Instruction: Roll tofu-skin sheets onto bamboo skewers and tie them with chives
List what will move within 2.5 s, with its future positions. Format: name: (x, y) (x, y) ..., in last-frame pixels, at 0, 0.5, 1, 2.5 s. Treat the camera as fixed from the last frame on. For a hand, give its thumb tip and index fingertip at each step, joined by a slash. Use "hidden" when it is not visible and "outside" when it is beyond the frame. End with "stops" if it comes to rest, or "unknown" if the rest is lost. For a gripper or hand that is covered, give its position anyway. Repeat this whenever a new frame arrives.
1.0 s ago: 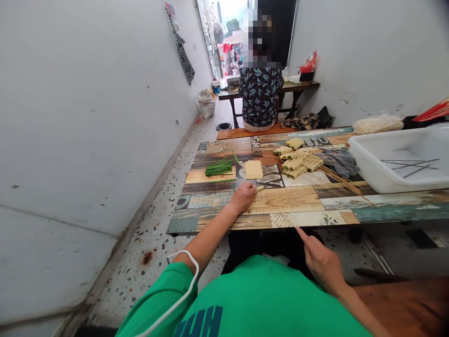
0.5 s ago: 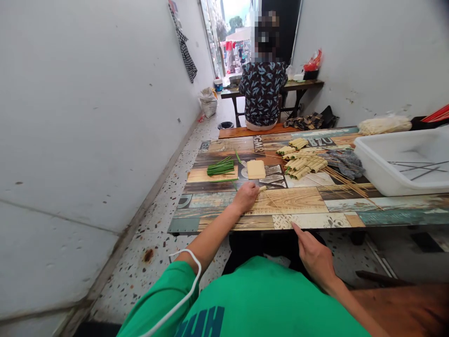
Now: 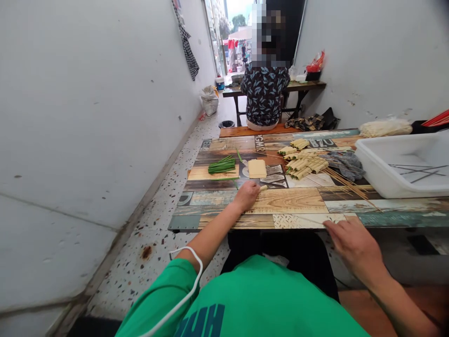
bamboo skewer: (311, 221) (278, 207) (274, 201) hidden
right hand: (327, 229)/(323, 227) (281, 200)/(280, 200) (277, 203)/(276, 206) (266, 190)/(267, 192)

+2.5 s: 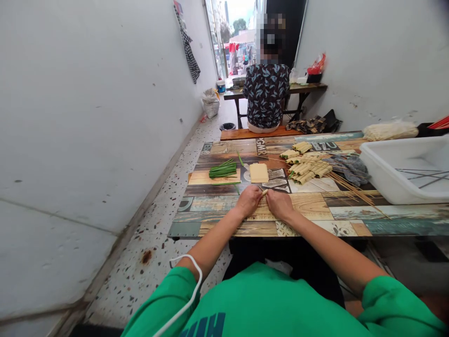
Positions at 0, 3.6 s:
rolled tofu-skin sheet: (263, 193) (305, 197)
left hand: (264, 194)/(260, 201) (316, 217)/(325, 205)

